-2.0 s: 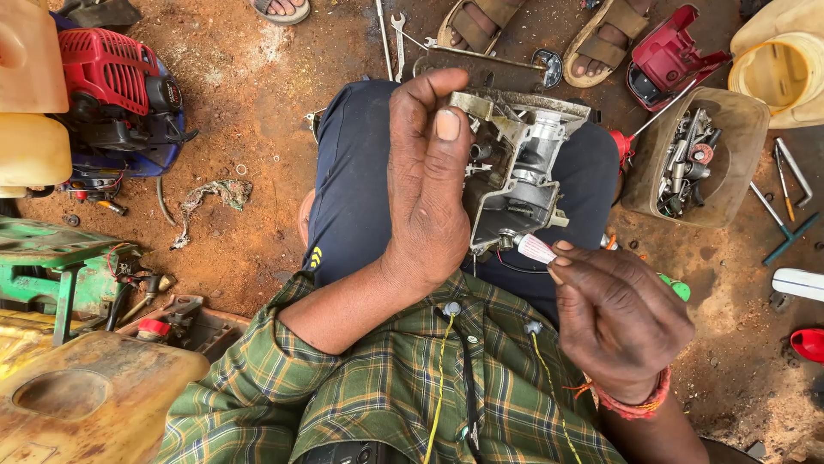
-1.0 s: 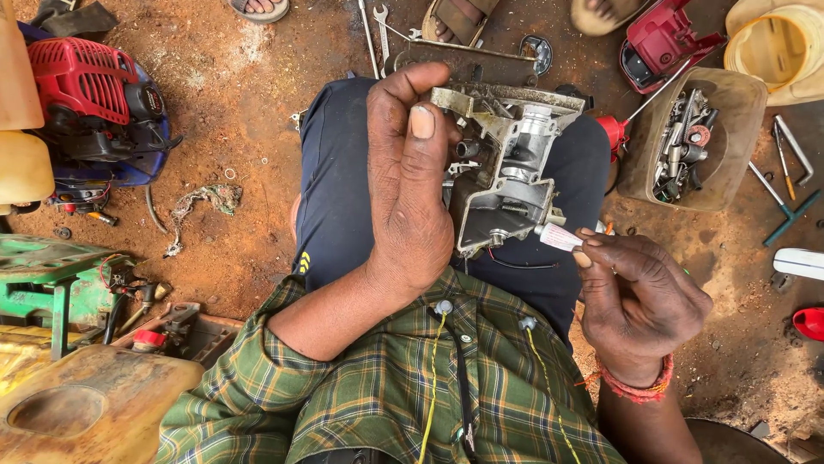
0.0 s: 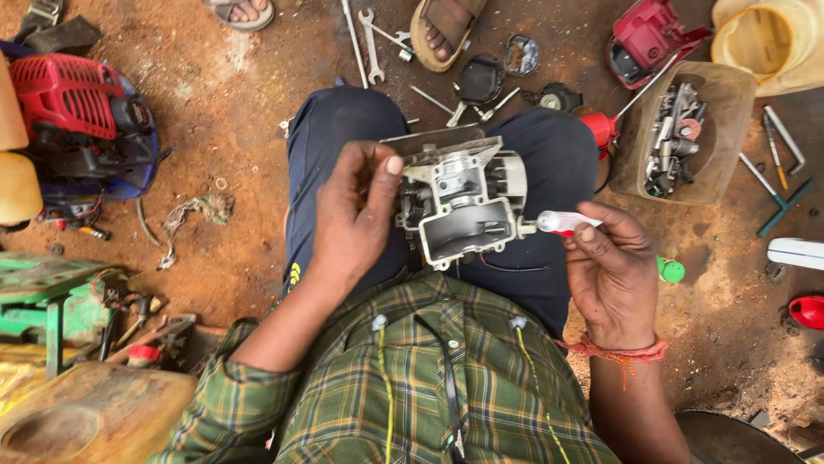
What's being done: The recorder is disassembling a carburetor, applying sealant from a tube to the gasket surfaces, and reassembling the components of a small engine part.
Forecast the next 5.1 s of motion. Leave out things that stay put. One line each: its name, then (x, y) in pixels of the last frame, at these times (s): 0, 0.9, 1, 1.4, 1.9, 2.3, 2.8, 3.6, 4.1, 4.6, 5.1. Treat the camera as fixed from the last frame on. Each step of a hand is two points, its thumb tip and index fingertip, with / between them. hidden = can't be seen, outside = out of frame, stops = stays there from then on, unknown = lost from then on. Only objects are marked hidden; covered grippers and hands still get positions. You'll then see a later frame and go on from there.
red and white sealant tube: (566, 223) (553, 211) (524, 232) (515, 231) (537, 237) (533, 240) (526, 241) (525, 240) (524, 239) (521, 238) (490, 204)
left hand: (396, 163)/(395, 163) (499, 268)/(496, 205) (529, 270)/(532, 207) (502, 247)/(503, 243) (523, 262)/(510, 259) (523, 266)/(494, 270) (520, 266)/(507, 251) (520, 265)/(512, 262) (519, 264)/(508, 263) (515, 267)/(508, 263) (490, 227)/(489, 221)
right hand: (584, 231)/(590, 206) (537, 227)/(535, 218) (530, 243)/(531, 232) (537, 250)/(551, 188) (542, 253)/(552, 208) (549, 256)/(555, 206) (542, 260)/(542, 214) (539, 259)/(538, 218) (536, 256)/(538, 216) (536, 251)/(536, 209) (537, 250)/(530, 224)

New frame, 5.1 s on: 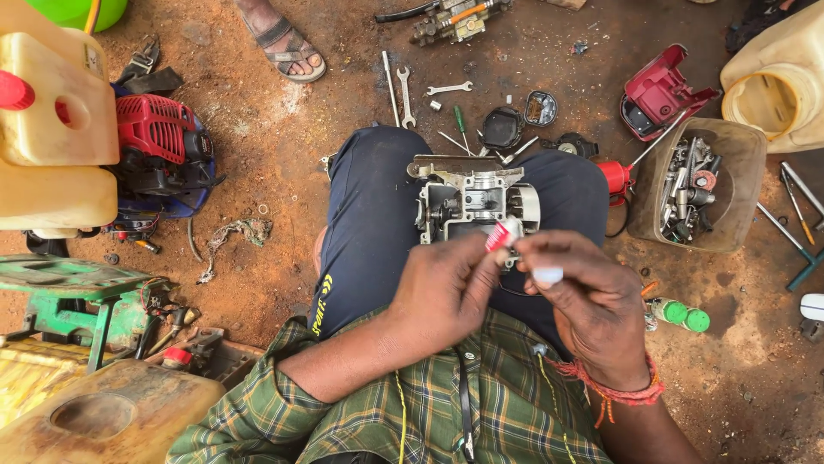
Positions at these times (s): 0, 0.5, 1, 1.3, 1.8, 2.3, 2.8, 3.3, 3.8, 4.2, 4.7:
red and white sealant tube: (502, 235) (377, 191) (407, 204) stops
left hand: (501, 255)/(500, 250) (414, 173)/(393, 204) (430, 178)/(430, 142) (434, 173)/(438, 150) stops
right hand: (543, 278)/(537, 254) (483, 246)/(479, 169) (476, 251)/(475, 171) (469, 266)/(465, 183) (467, 280)/(460, 204) (456, 299)/(459, 221) (442, 315)/(445, 233) (446, 324)/(445, 255) (463, 337)/(456, 287) (467, 338)/(461, 284) (467, 289)/(472, 234)

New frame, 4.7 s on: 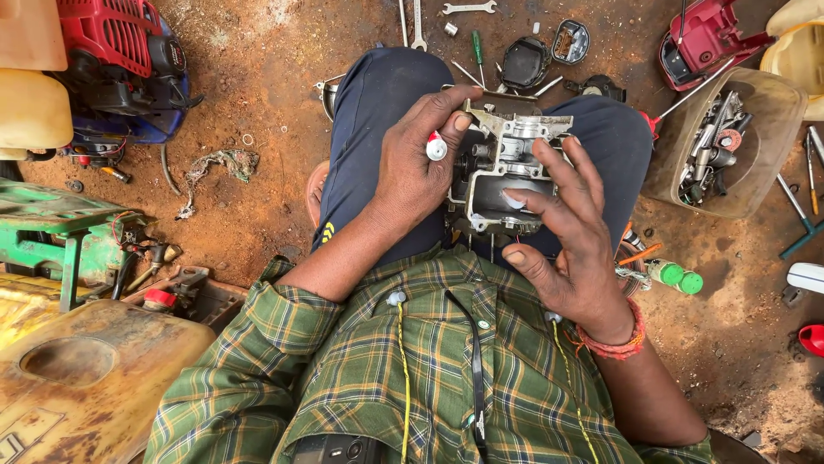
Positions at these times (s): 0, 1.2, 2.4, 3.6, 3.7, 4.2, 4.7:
metal engine crankcase: (510, 165) (514, 167) (521, 163) (523, 164) (523, 164) (530, 164) (520, 170)
right hand: (500, 258)/(508, 194) (491, 259)/(490, 220) (531, 300)/(530, 240) (530, 298)/(539, 231) (574, 301)/(555, 240) (563, 245)/(564, 181) (553, 184)/(575, 159)

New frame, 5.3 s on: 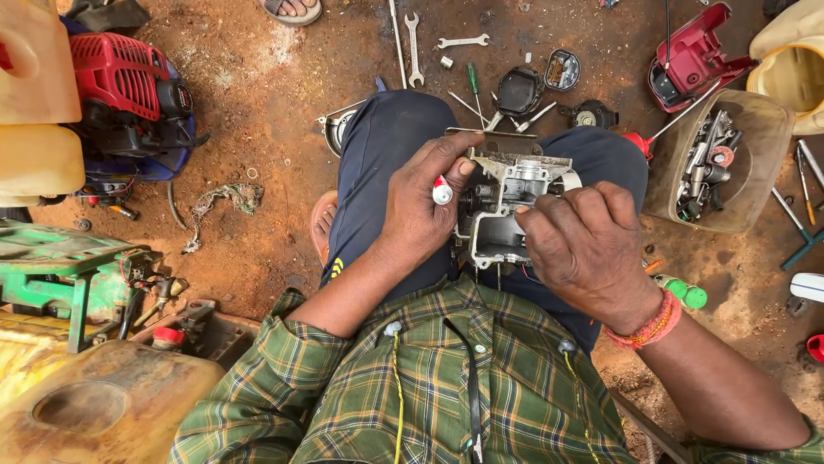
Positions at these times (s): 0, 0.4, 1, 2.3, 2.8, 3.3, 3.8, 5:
right hand: (534, 222)/(521, 207) (605, 211)/(627, 193) (546, 221)/(543, 203) (550, 213)/(553, 208) (558, 228)/(575, 214) (549, 222)/(569, 203) (537, 219)/(556, 191) (552, 221)/(577, 203)

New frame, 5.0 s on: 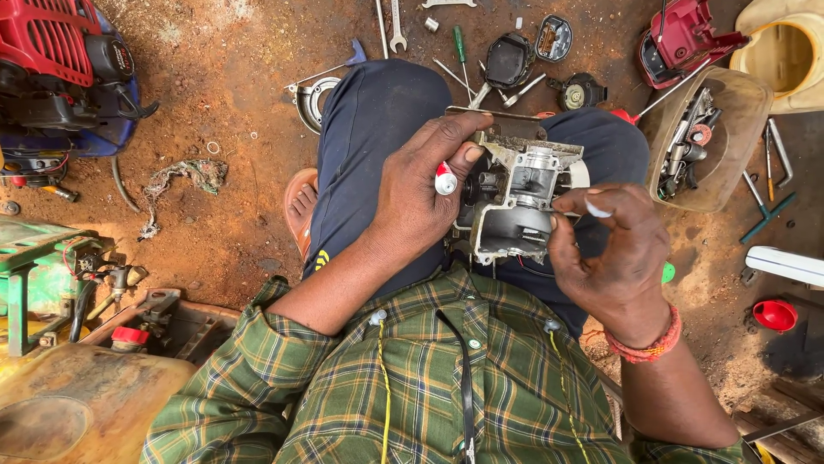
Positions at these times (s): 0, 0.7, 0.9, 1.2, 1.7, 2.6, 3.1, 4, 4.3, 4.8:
right hand: (556, 212)/(591, 197) (543, 216)/(529, 186) (541, 221)/(533, 203) (550, 211)/(560, 199) (538, 217)/(575, 197) (554, 221)/(539, 205) (570, 214)/(595, 185) (607, 172)/(549, 157) (606, 179)/(555, 159) (606, 185)/(553, 168)

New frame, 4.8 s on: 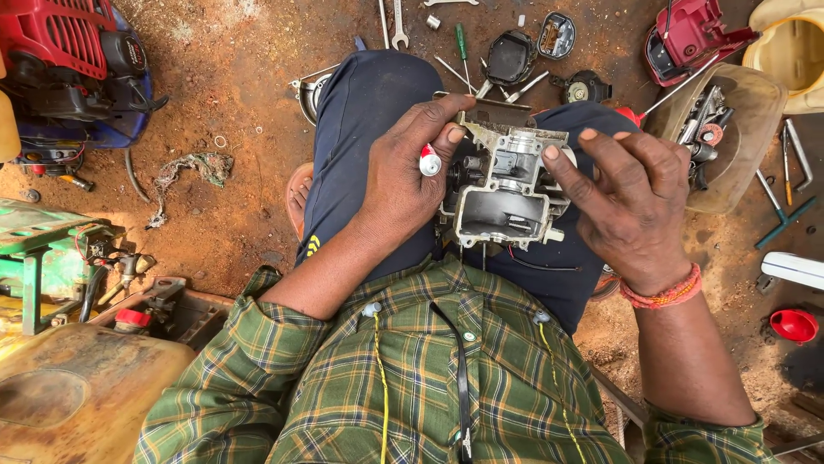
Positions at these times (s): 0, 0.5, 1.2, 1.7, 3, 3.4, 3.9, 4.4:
right hand: (601, 171)/(546, 153) (582, 206)/(537, 191) (559, 210)/(548, 193) (548, 261)/(541, 215) (526, 280)/(559, 239) (534, 304)/(541, 243) (525, 307)/(523, 238) (474, 300)/(492, 225)

